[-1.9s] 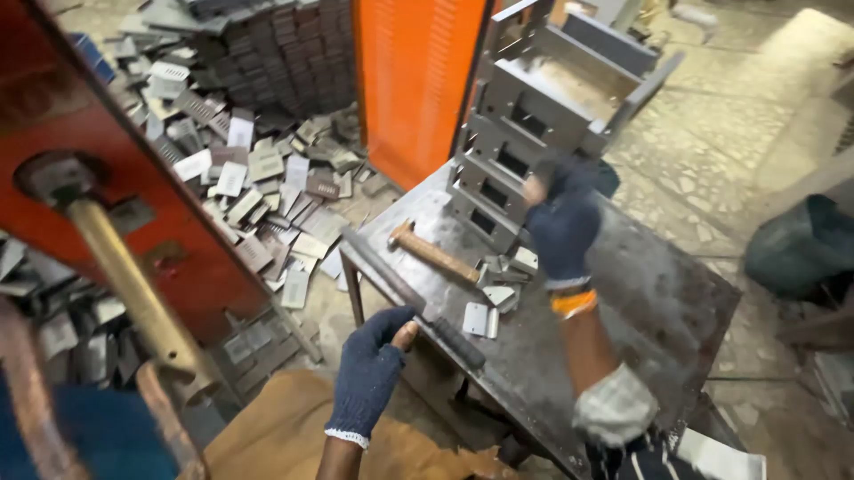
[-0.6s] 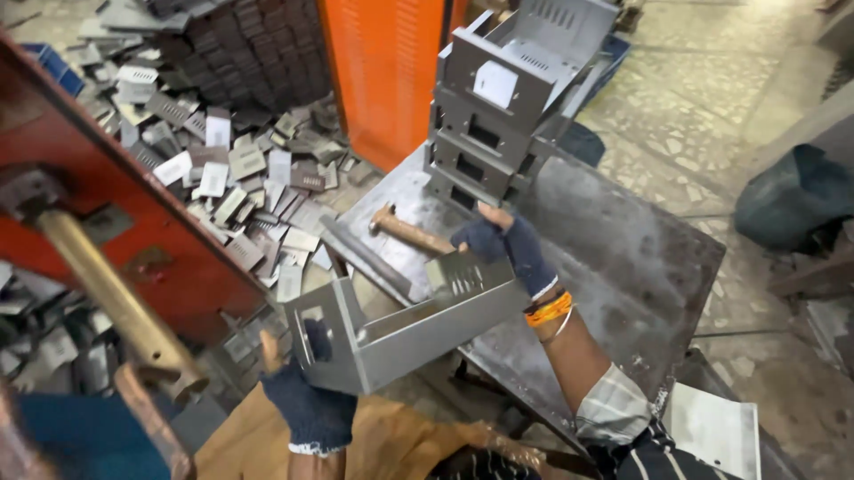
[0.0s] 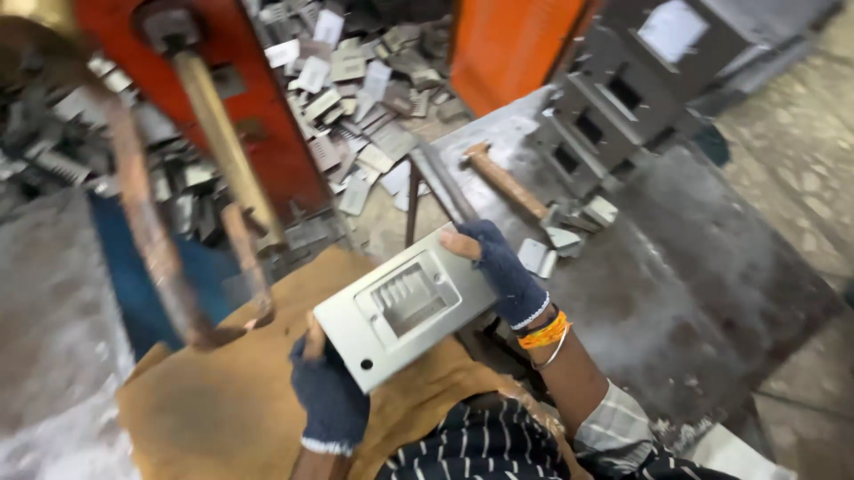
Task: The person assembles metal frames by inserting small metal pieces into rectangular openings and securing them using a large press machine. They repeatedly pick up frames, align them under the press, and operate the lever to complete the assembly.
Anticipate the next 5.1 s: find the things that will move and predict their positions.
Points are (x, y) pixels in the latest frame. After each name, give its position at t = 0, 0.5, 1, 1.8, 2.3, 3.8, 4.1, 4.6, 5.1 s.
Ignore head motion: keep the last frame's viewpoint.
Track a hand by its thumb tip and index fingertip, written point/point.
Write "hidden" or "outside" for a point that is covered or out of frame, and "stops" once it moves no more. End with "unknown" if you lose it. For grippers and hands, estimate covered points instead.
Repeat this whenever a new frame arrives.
grey sheet-metal frame with rectangular window: (404, 304) (226, 319) (307, 296) (298, 292) (308, 296) (328, 309) (326, 313) (325, 316) (320, 320)
small bent metal bracket: (536, 257) (536, 257) (536, 257) (526, 239) (562, 237) (321, 303) (313, 311) stops
left hand: (307, 319)/(339, 311) (118, 354)/(170, 322) (218, 284)/(218, 281) (288, 320)/(207, 267) (242, 274)/(250, 277) (263, 275)/(248, 267) (242, 276)/(254, 271) (249, 268)/(258, 272) (249, 273)/(249, 296)
right hand: (451, 232)/(446, 232) (299, 274)/(296, 252) (423, 237)/(393, 261) (513, 243)/(536, 235) (570, 234)/(575, 231) (330, 327)/(318, 321) (312, 331)/(291, 322) (310, 331)/(300, 334) (305, 335)/(289, 326)

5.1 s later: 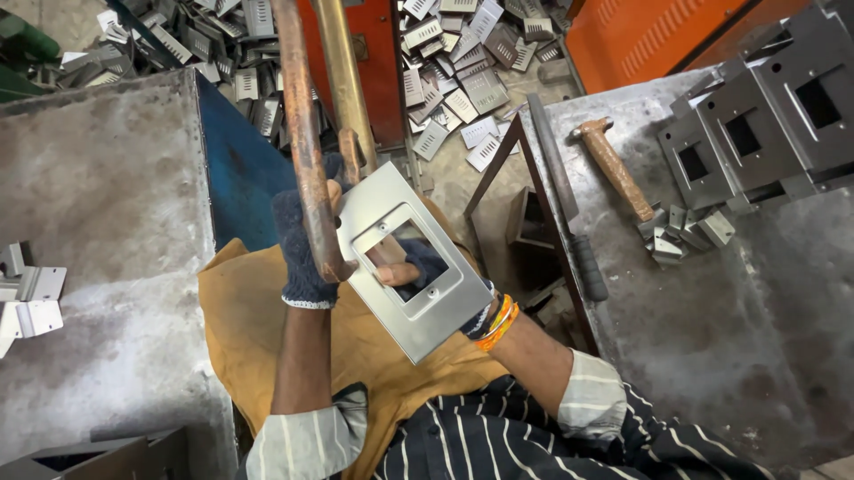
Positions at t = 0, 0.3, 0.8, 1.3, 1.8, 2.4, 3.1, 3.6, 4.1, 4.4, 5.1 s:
grey sheet-metal frame with rectangular window: (407, 261) (407, 262) (407, 259) (415, 255) (359, 219) (317, 222) (345, 215) (357, 219) (399, 276) (320, 336) (86, 345)
small bent metal bracket: (388, 253) (387, 254) (386, 252) (397, 250) (377, 226) hidden hidden (387, 219) (419, 267) (340, 329) (164, 338)
left hand: (338, 193)/(332, 215) (336, 195)/(338, 206) (328, 200)/(330, 193) (345, 205)/(330, 193) (256, 254)/(276, 219) (345, 286)/(347, 249) (345, 270)/(258, 188) (374, 289)/(271, 196) (249, 275)/(301, 250) (280, 300)/(283, 305) (151, 364)/(131, 368)
right hand: (382, 271)/(365, 257) (381, 273)/(373, 271) (382, 271)/(361, 247) (392, 271)/(379, 264) (437, 211)/(421, 205) (397, 209)/(383, 205) (414, 203)/(400, 190) (436, 201)/(411, 192) (477, 235)/(447, 227) (391, 321)/(391, 302) (331, 344)/(326, 317)

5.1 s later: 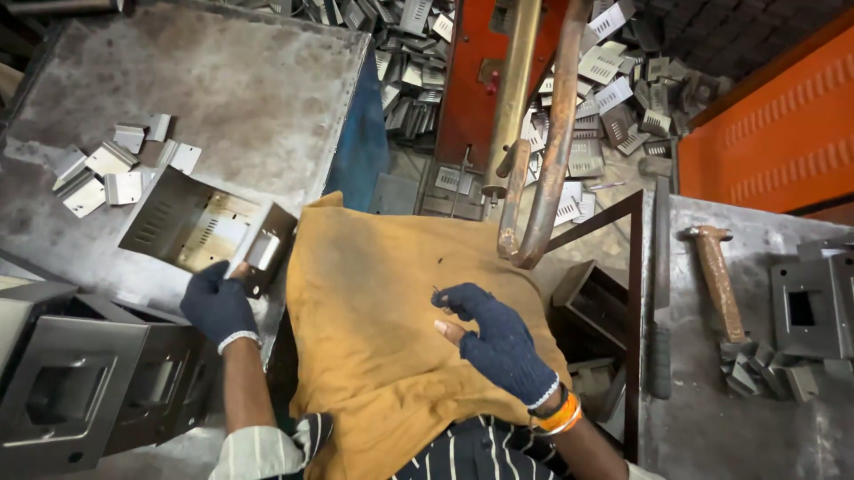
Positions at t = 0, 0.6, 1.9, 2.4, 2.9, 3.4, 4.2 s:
grey sheet-metal frame with rectangular window: (209, 229) (302, 228) stops
grey sheet-metal frame with rectangular window: hidden outside outside (609, 279) (561, 233) (464, 219) (513, 220)
small bent metal bracket: hidden hidden hidden (824, 366) (824, 366) (767, 354) (739, 351)
left hand: (244, 269)/(226, 265) (493, 285)/(504, 275) (731, 295)/(728, 260) (443, 300)/(435, 262) (485, 179)/(479, 177) (405, 172)/(401, 140) (449, 138)/(439, 122)
right hand: (438, 326)/(441, 299) (573, 285)/(579, 274) outside (640, 238)/(612, 238) (654, 272)/(624, 262) (753, 349)/(778, 353) (710, 357)/(760, 350)

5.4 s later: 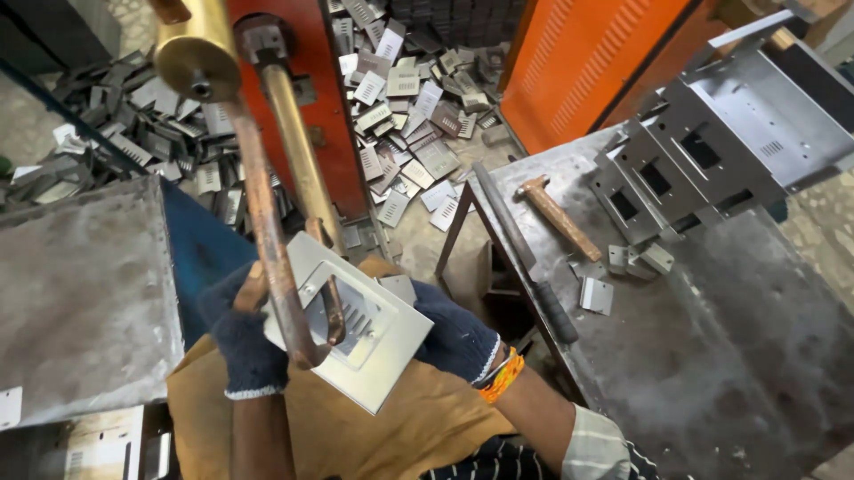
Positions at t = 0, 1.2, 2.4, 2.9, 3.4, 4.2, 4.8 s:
grey sheet-metal frame with rectangular window: (347, 320) (368, 345) (372, 340) (369, 340) (376, 342) (315, 303) (295, 307)
small bent metal bracket: (398, 288) (344, 343) (337, 340) (336, 341) (348, 343) (304, 323) hidden
left hand: (260, 266)/(279, 286) (288, 292)/(299, 270) (298, 303)/(278, 294) (297, 296)/(281, 296) (297, 296)/(310, 281) (310, 372)/(235, 304) (315, 373)/(303, 327)
right hand: (409, 304)/(382, 287) (357, 360)/(341, 337) (347, 363)/(332, 340) (347, 361)/(332, 344) (357, 368)/(344, 356) (360, 289)/(353, 278) (343, 291)/(335, 280)

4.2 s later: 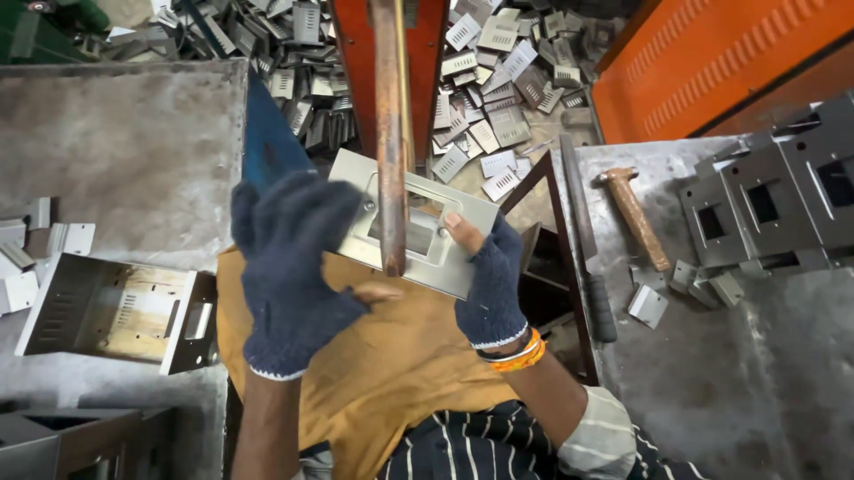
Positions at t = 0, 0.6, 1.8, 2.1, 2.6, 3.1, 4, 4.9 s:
grey sheet-metal frame with rectangular window: (407, 224) (387, 221) (440, 223) (446, 312) (253, 343) (35, 308) hidden hidden
small bent metal bracket: (416, 236) hidden (443, 233) (445, 312) (257, 404) (110, 321) hidden hidden
left hand: (410, 285)/(352, 198) (390, 290)/(397, 242) (314, 260)/(337, 193) (340, 279)/(372, 269) (165, 331)/(164, 374) outside/(28, 344) (517, 301)/(518, 285) (550, 287)/(550, 281)
right hand: (457, 224)/(448, 211) (437, 221)/(429, 208) (502, 215)/(486, 205) (501, 280)/(485, 275) (311, 375)/(318, 343) (328, 340)/(327, 308) (595, 223)/(598, 218) outside

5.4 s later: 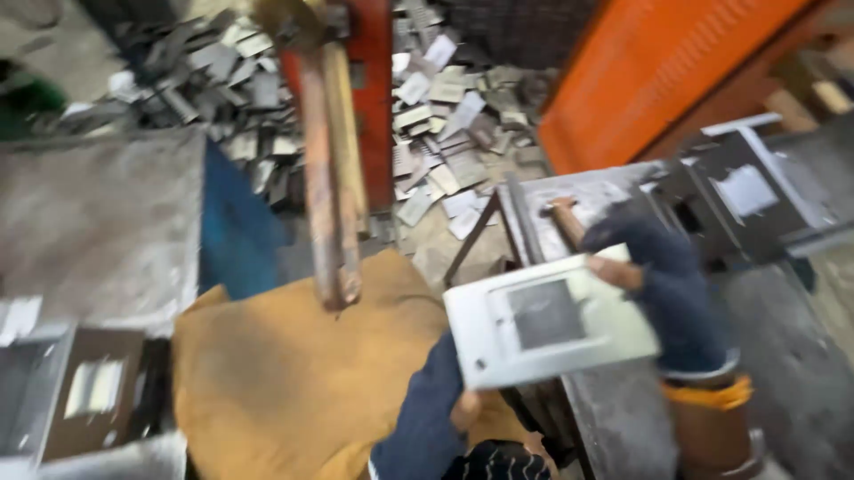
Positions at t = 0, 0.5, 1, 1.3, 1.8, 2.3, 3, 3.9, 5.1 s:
grey sheet-metal frame with rectangular window: (550, 317) (326, 303) (358, 290) (348, 285) (339, 291) (345, 300) (355, 346) (380, 346) (383, 341)
small bent metal bracket: (601, 323) (601, 323) (601, 323) (600, 312) (607, 315) (630, 286) (414, 309) (376, 332) (370, 336)
left hand: (478, 387)/(469, 321) (270, 277)/(277, 285) (387, 238)/(390, 240) (417, 226)/(419, 229) (358, 218)/(359, 220) (383, 224)/(380, 226) (279, 262)/(287, 291) (323, 272)/(319, 304) (336, 287)/(321, 276)
right hand: (593, 267)/(597, 250) (401, 264)/(396, 250) (542, 299)/(546, 296) (593, 318)/(623, 321) (593, 322)/(615, 320) (665, 289)/(637, 283) (425, 321)/(405, 307) (370, 354)/(361, 352) (363, 354)/(350, 327)

